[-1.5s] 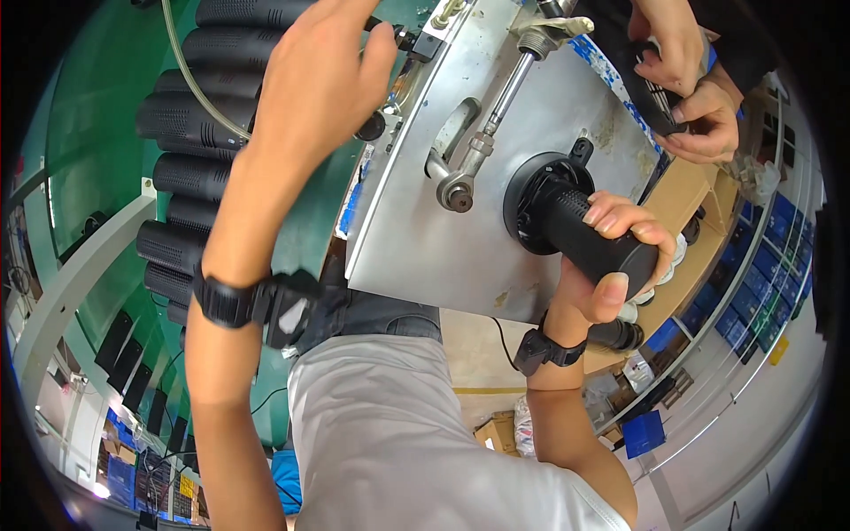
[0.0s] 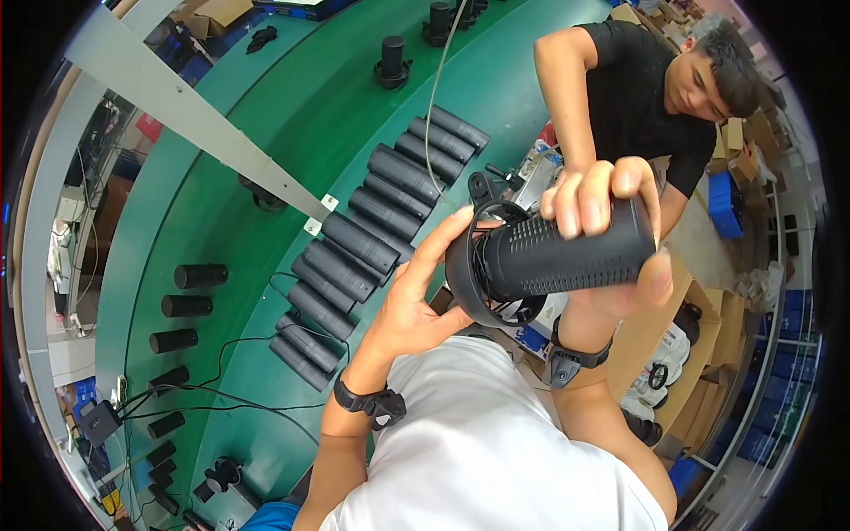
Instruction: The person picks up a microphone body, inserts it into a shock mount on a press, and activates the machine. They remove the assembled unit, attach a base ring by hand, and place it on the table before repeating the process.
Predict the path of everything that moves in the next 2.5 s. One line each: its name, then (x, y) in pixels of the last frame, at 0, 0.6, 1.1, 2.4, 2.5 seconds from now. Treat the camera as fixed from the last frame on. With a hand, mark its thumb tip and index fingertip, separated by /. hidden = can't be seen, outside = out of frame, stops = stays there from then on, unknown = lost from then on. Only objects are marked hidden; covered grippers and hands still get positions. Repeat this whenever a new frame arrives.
black microphone body with shock mount ring: (551, 256) (520, 245) (472, 248) (239, 270) (235, 267)
left hand: (485, 310)/(462, 210) (430, 305)/(451, 220) (391, 265)/(438, 243) (267, 265)/(237, 263) (260, 257)/(232, 258)
right hand: (667, 299)/(619, 170) (597, 270)/(578, 110) (552, 285)/(505, 113) (360, 267)/(348, 218) (364, 270)/(352, 223)

